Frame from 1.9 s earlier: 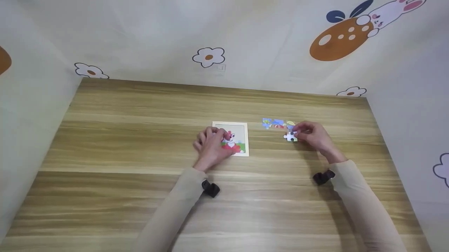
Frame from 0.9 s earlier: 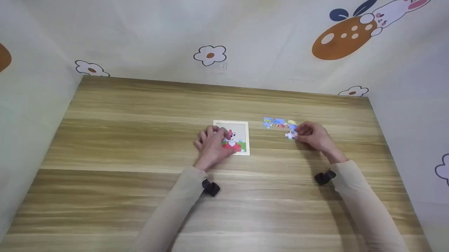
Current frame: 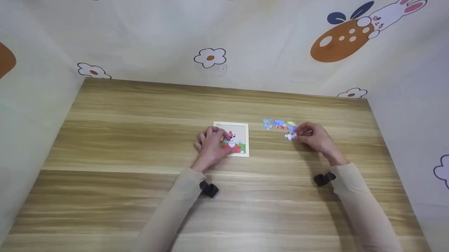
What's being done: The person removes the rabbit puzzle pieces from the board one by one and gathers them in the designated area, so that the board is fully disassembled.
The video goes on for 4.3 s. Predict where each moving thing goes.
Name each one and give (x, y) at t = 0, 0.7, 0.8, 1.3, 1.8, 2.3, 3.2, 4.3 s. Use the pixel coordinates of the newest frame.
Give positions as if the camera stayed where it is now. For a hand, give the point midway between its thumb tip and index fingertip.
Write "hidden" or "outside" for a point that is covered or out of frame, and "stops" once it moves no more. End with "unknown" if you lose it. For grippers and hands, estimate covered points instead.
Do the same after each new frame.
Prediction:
animal face puzzle piece: (231, 138) (231, 138) (231, 138) (231, 138) (231, 138) (231, 138) (232, 137) (241, 135)
right hand: (293, 137) (271, 136) (268, 136) (253, 136) (237, 136) (231, 136) (231, 136) (242, 133)

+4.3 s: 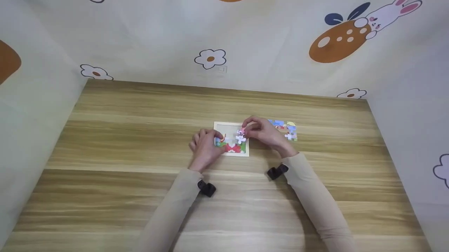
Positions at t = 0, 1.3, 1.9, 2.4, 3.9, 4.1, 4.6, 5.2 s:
animal face puzzle piece: (241, 135) (272, 128) (281, 132) (282, 133) hidden (283, 138) stops
right hand: (242, 132) (272, 126) (280, 129) (279, 131) (255, 135) (248, 136) (232, 138) (224, 141)

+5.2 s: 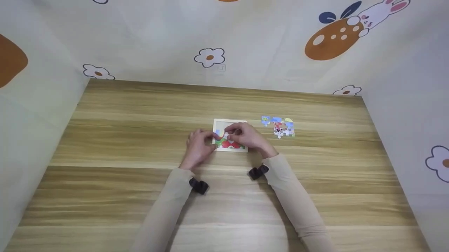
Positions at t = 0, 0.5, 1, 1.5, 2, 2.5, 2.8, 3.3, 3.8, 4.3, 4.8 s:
blue puzzle piece with yellow tail: (220, 134) (220, 133) (220, 133) (221, 132) (230, 130) (239, 130) (249, 128) (262, 128) (266, 129) stops
right hand: (224, 137) (224, 135) (222, 133) (224, 132) (233, 129) (242, 129) (251, 128) (264, 127) (268, 128) stops

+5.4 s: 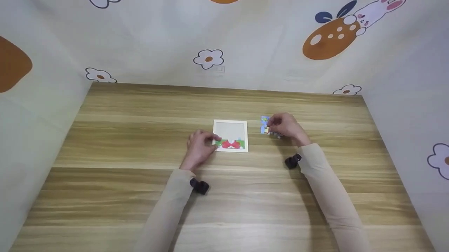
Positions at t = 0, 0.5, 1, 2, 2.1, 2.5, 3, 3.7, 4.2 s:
red and green corner puzzle piece: (239, 144) (239, 144) (239, 144) (239, 143) (239, 143) (242, 141) (258, 138) (285, 138) (291, 143)
left hand: (216, 146) (216, 146) (227, 146) stops
right hand: (267, 130) (268, 130) (250, 140) (238, 144) (238, 143) (242, 139) (260, 136) (286, 136) (290, 139)

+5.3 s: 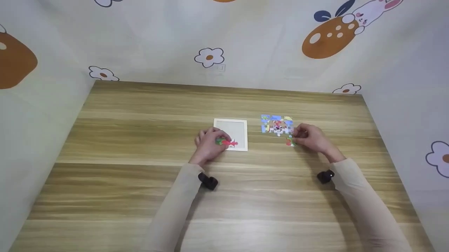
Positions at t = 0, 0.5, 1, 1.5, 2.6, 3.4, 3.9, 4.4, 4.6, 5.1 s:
left hand: (226, 146) (226, 147) (226, 146) (216, 144) (218, 145) stops
right hand: (291, 140) (292, 142) (293, 142) (284, 136) (235, 143) (234, 148) (234, 146) (235, 142) (235, 141) (242, 139)

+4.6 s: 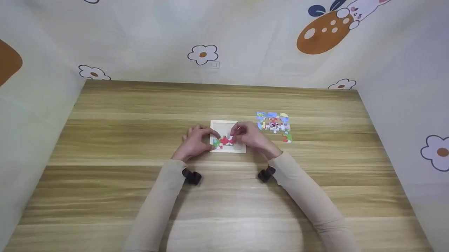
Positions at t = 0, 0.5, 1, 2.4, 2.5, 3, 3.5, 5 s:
red and white puzzle piece: (227, 141) (235, 139) (253, 135) (275, 138) stops
right hand: (231, 140) (238, 137) (256, 132) (276, 135) (276, 135) (265, 137) (235, 143) (225, 141)

